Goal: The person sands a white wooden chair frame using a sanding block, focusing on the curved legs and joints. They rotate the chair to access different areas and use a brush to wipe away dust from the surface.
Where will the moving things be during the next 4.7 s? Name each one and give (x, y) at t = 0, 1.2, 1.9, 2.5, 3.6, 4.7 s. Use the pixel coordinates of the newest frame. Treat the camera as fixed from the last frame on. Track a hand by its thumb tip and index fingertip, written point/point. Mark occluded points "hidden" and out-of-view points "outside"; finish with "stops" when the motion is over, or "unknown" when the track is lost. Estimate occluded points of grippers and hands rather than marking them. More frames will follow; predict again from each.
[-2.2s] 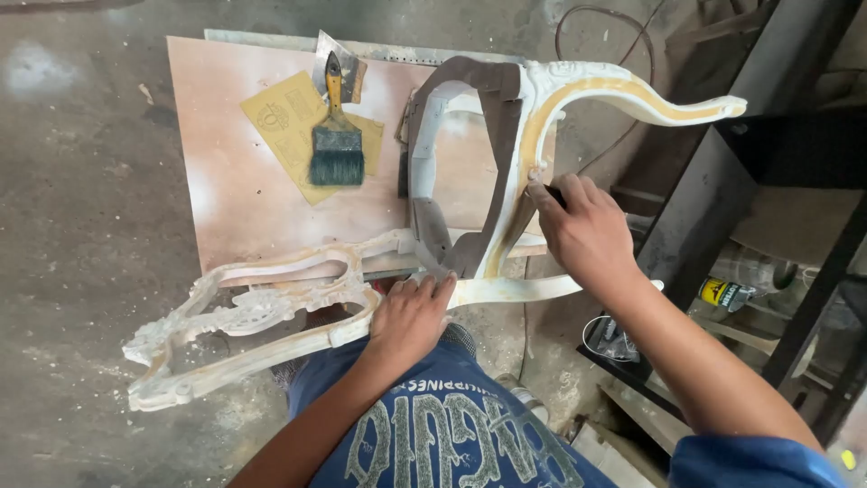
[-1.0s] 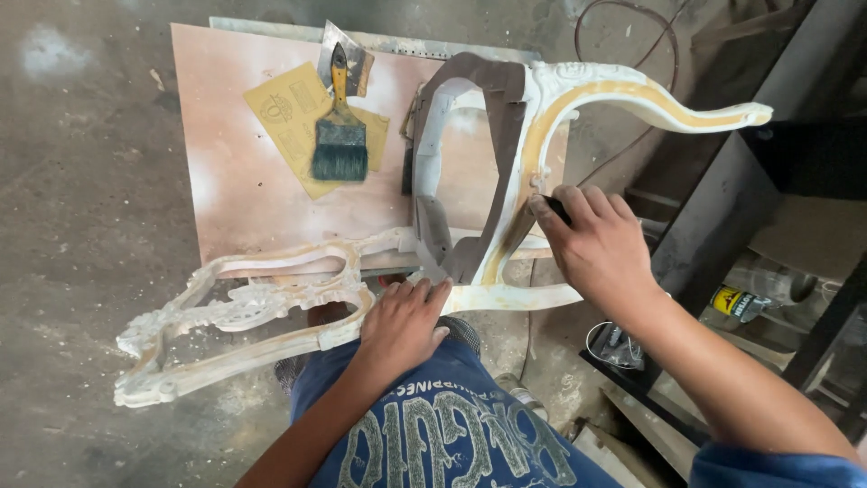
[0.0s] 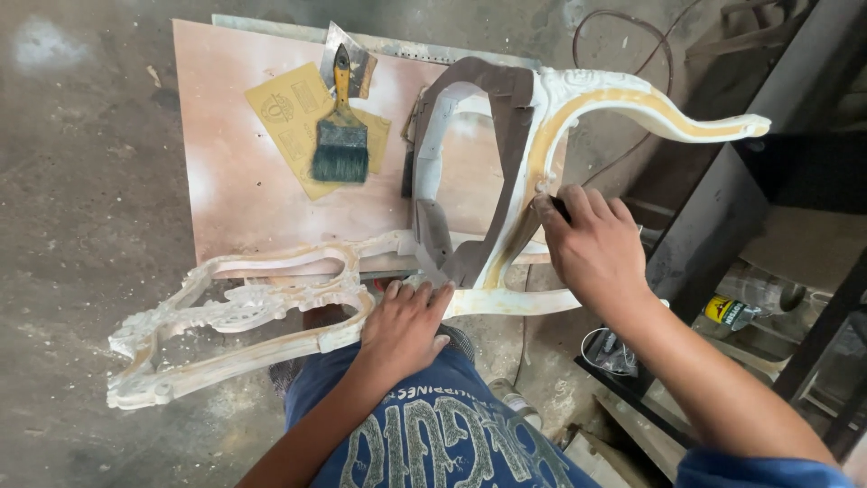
dark sandpaper sanding block: (557, 207) (563, 205) (559, 216) (560, 207) (543, 213) (537, 224)
right hand: (554, 216)/(542, 206) (557, 213)/(549, 207) (549, 224)/(539, 214) (555, 219)/(542, 204) (533, 218)/(539, 202) (529, 231)/(538, 202)

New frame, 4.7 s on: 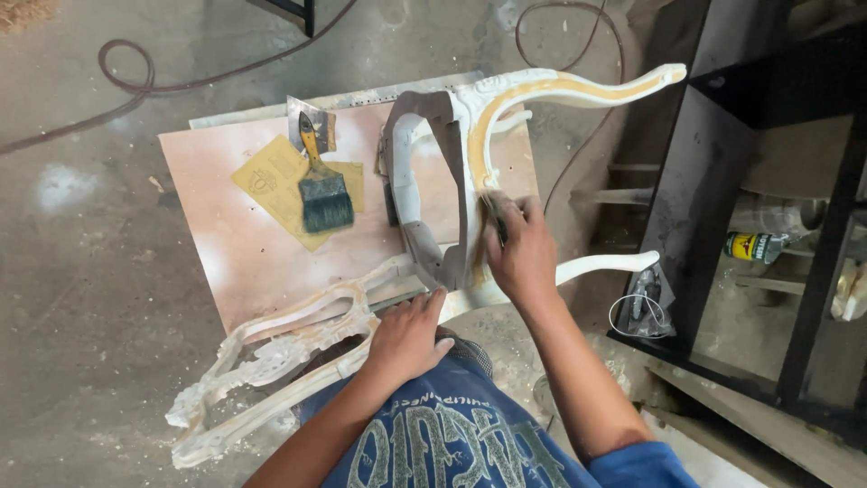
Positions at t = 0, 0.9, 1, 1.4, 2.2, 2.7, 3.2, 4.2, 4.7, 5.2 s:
white wooden chair frame: (467, 244) (465, 245) (464, 245) (465, 245) (493, 255) (493, 255) (493, 255) (464, 240) stops
dark sandpaper sanding block: (496, 217) (491, 224) (489, 225) (488, 210) (501, 347) (490, 325) (475, 277) (489, 223) (488, 208) (487, 229)
left hand: (448, 343)/(442, 291) (440, 328)/(441, 291) (441, 326)/(441, 290) (438, 327)/(440, 292) (487, 325)/(480, 318) (489, 306)/(480, 278) (488, 337)/(456, 240) (432, 332)/(437, 280) stops
right hand: (491, 225)/(491, 198) (484, 224)/(488, 200) (485, 229)/(489, 207) (481, 214)/(486, 190) (482, 331)/(481, 332) (480, 311)/(474, 306) (475, 265)/(474, 272) (478, 236)/(487, 210) (476, 218)/(484, 191) (479, 240)/(486, 214)

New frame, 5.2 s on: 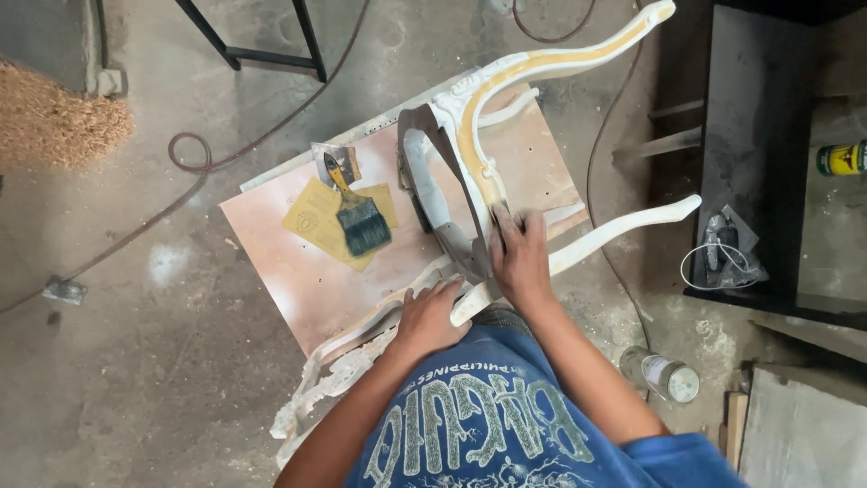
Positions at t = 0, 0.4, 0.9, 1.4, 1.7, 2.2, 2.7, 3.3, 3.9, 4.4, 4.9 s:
white wooden chair frame: (482, 233) (479, 234) (484, 233) (483, 233) (485, 231) (479, 231) (475, 228) (484, 229) (486, 230) (498, 216) (512, 206)
dark sandpaper sanding block: (499, 220) (494, 207) (497, 220) (499, 240) (501, 225) (490, 196) (495, 217) (499, 217) (502, 215) (524, 287) (518, 251)
left hand: (467, 324)/(463, 280) (465, 325)/(462, 282) (465, 323)/(459, 278) (468, 322)/(458, 279) (467, 323)/(461, 280) (468, 324)/(461, 280) (469, 324)/(462, 279) (469, 324)/(463, 279) (472, 325)/(462, 280) (503, 261)/(495, 268) (525, 231)/(513, 227)
right hand: (494, 231)/(494, 205) (488, 216)/(488, 190) (494, 229)/(493, 205) (498, 245)/(496, 223) (497, 235)/(494, 211) (487, 206)/(481, 186) (483, 231)/(488, 198) (497, 224)/(492, 212) (498, 227)/(498, 219) (526, 267)/(517, 233) (514, 23)/outside

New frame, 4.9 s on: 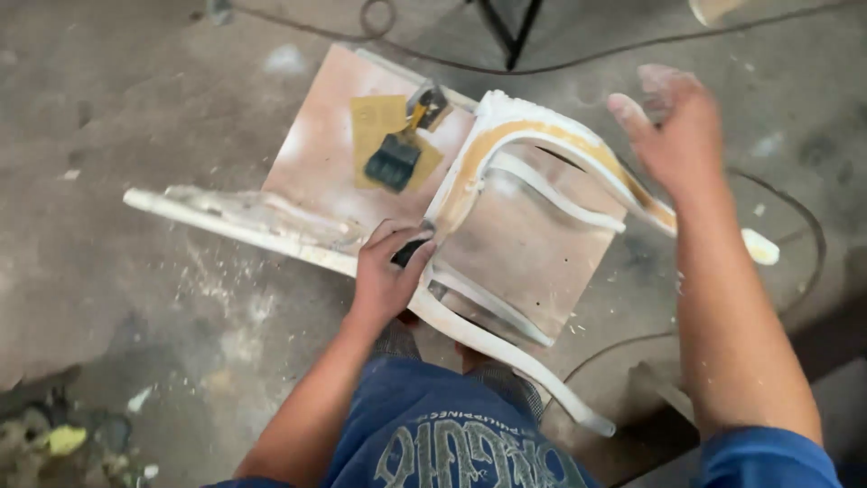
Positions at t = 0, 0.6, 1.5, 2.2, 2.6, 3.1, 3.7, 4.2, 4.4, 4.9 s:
white wooden chair frame: (444, 214) (441, 216) (448, 201) (450, 194) (457, 197) (448, 207) (445, 211) (445, 211) (448, 205) (452, 215)
dark sandpaper sanding block: (410, 251) (433, 236) (446, 208) (451, 206) (448, 210) (430, 237) (418, 249) (418, 248) (436, 228) (419, 249)
left hand: (432, 243)/(431, 232) (457, 242)/(451, 225) (451, 221)/(463, 198) (453, 219)/(459, 202) (439, 229)/(457, 201) (439, 248)/(449, 228) (427, 267)/(434, 243) (421, 263)/(435, 241) (439, 249)/(453, 222) (421, 264)/(436, 242)
right hand: (616, 101)/(641, 76) (596, 93)/(633, 135) (602, 102)/(627, 142) (603, 108)/(630, 144) (606, 111)/(636, 145) (603, 108)/(617, 132) (600, 107)/(607, 114) (597, 106)/(610, 130) (601, 114)/(629, 144) (604, 110)/(623, 127)

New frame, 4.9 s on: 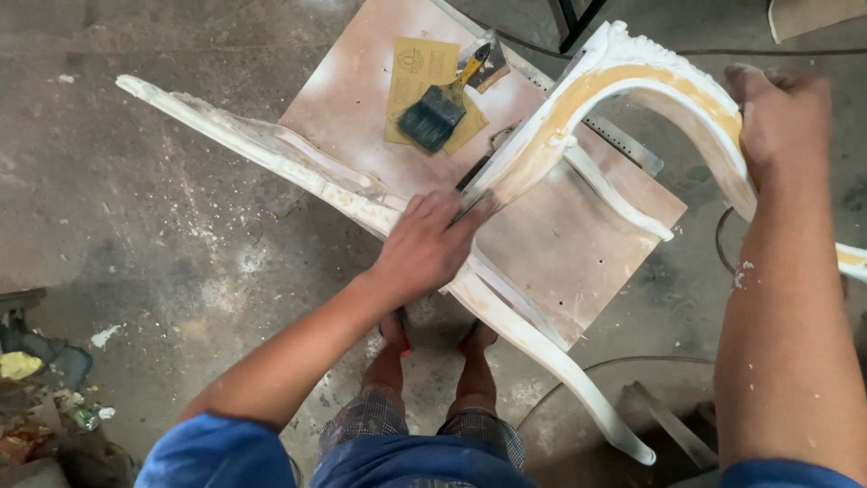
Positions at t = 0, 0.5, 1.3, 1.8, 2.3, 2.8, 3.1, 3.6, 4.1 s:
white wooden chair frame: (499, 182) (522, 176) (516, 197) (523, 183) (498, 182) (469, 215) stops
dark sandpaper sanding block: (470, 207) (502, 184) (455, 220) (485, 197) (442, 230) (532, 346) (549, 365) (622, 390) (577, 311)
left hand: (468, 227)/(495, 201) (496, 210)/(520, 176) (451, 240)/(471, 213) (460, 211)/(507, 182) (437, 254)/(462, 222) (524, 359)/(496, 341) (538, 405)/(528, 408) (591, 385)/(577, 339) (567, 320)/(535, 284)
right hand: (732, 73)/(752, 98) (731, 72)/(746, 93) (731, 71)/(753, 91) (731, 62)/(776, 77) (753, 57)/(776, 92) (563, 344)/(553, 328) (568, 334)/(556, 342) (617, 350)/(608, 339) (589, 316)/(587, 300)

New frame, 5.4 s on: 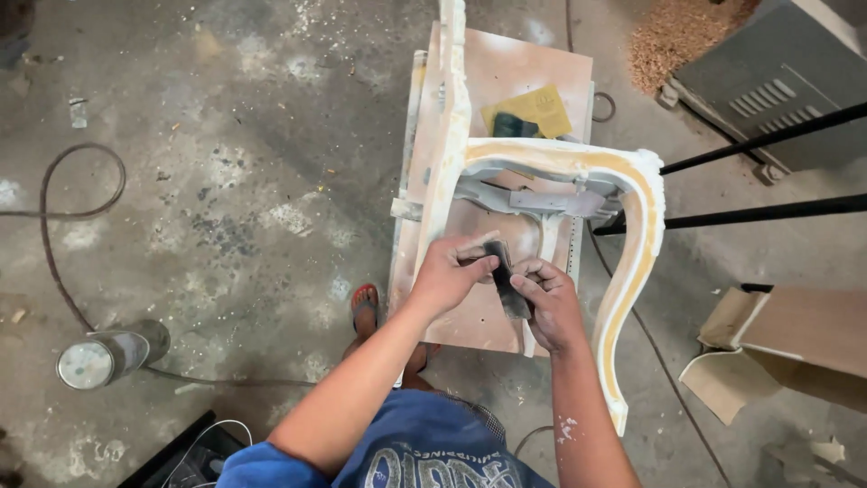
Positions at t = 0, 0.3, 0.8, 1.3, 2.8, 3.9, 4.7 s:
dark sandpaper sanding block: (505, 278) (485, 293) (435, 258) (454, 229) (535, 150) (544, 152) (560, 152)
left hand: (498, 259)/(495, 233) (475, 272)/(477, 247) (448, 249)/(444, 229) (450, 232)/(446, 218) (461, 180)/(442, 134) stops
right hand: (510, 275)/(513, 276) (496, 289)/(494, 284) (495, 282)/(515, 265) (464, 250)/(476, 239) (534, 164)/(526, 160) (547, 169)/(539, 162) (570, 168)/(549, 158)

